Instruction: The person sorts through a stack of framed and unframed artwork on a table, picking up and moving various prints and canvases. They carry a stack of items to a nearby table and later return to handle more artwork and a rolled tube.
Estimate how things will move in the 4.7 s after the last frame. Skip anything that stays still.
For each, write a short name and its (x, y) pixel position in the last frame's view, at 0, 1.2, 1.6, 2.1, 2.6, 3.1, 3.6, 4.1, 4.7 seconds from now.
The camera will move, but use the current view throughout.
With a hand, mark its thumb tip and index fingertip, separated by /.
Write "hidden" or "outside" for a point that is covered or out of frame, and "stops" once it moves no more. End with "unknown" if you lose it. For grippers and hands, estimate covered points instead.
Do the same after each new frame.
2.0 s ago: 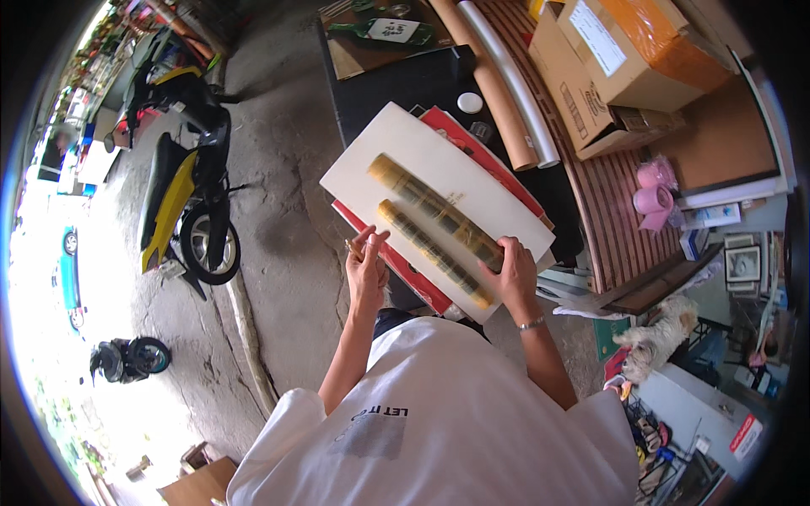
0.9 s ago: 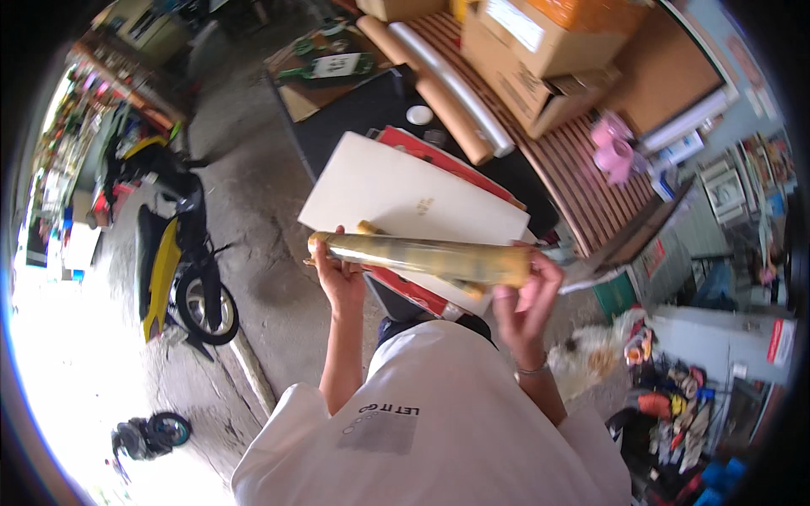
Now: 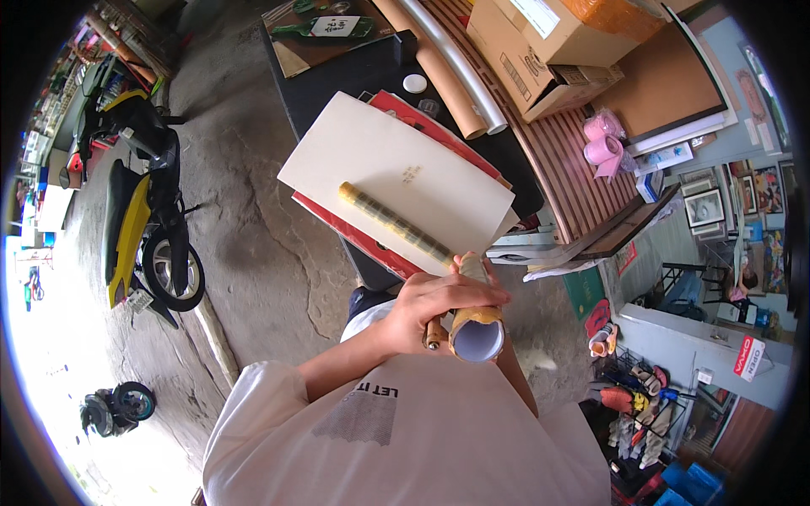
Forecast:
tape-wrapped tube with yellow ends: (475, 304) (475, 261) (486, 273) (456, 272) (351, 273) (302, 284) (268, 271) (302, 270) (503, 183)
small wooden pen-like tool: (434, 333) (429, 278) (408, 281) (396, 281) (360, 309) (328, 310) (344, 278) (364, 273) (367, 273)
left hand: (482, 355)/(492, 302) (480, 294)/(466, 226) (457, 288)/(449, 226) (442, 293)/(435, 232) (384, 307)/(380, 272) (352, 304)/(338, 274) (366, 270)/(357, 234) (390, 271)/(387, 234) (469, 252)/(459, 220)
right hand: (492, 266)/(472, 259) (513, 262)/(527, 236) (494, 292)/(504, 280) (474, 300)/(484, 297) (423, 309)/(435, 306) (361, 341)/(380, 324) (350, 336)/(361, 288) (361, 328)/(379, 268) (486, 262)/(502, 237)

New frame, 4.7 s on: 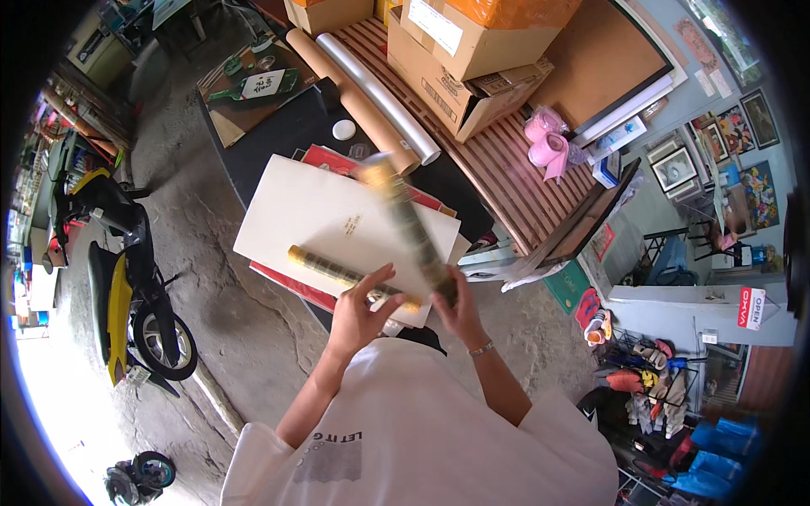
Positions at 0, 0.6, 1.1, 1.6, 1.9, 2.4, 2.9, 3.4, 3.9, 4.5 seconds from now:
tape-wrapped tube with yellow ends: (411, 230) (523, 170) (513, 191) stops
tape-wrapped tube with yellow ends: (353, 277) (353, 277) (346, 267) (373, 343) (375, 360) (359, 348) (349, 339) (357, 354) (345, 351) (345, 352)
small wooden pen-like tool: (319, 329) (324, 327) (300, 332) (307, 385) (307, 401) (290, 402) (276, 393) (310, 401) (313, 395) (324, 387)
left hand: (403, 297)/(389, 267) (338, 316)/(336, 312) (311, 322)/(300, 314) (356, 383)/(333, 342) (358, 399)/(339, 357) (343, 396)/(318, 357) (329, 383)/(297, 344) (364, 395)/(339, 353) (367, 389)/(339, 341) (369, 382)/(347, 341)
right hand: (431, 296)/(444, 268) (526, 215)/(541, 199) (378, 291)/(377, 267) (376, 322)/(370, 299) (381, 323)/(375, 299) (385, 322)/(378, 304) (383, 319)/(379, 296) (358, 335)/(345, 308) (355, 355)/(339, 318) (354, 347)/(338, 309)

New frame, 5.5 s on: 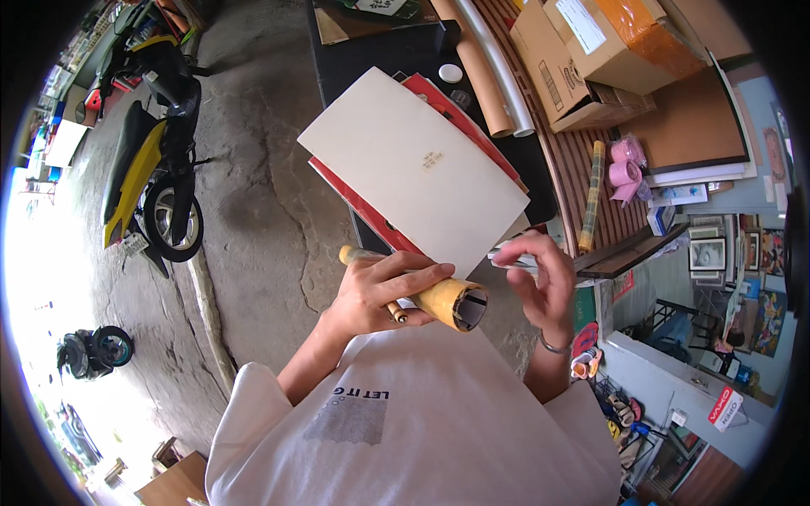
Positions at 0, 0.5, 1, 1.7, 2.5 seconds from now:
tape-wrapped tube with yellow ends: (399, 281) (399, 283) (402, 288) (405, 297) (402, 304)
small wooden pen-like tool: (395, 310) (406, 317) (416, 321) (427, 326) (432, 330)
left hand: (438, 316)/(445, 269) (443, 320)/(456, 275) (450, 328)/(462, 284) (455, 323)/(474, 279) (454, 329)/(472, 286)
right hand: (499, 274)/(508, 248) (486, 302)/(493, 293) (494, 310)/(500, 300) (503, 297)/(510, 290) (512, 307)/(513, 299)

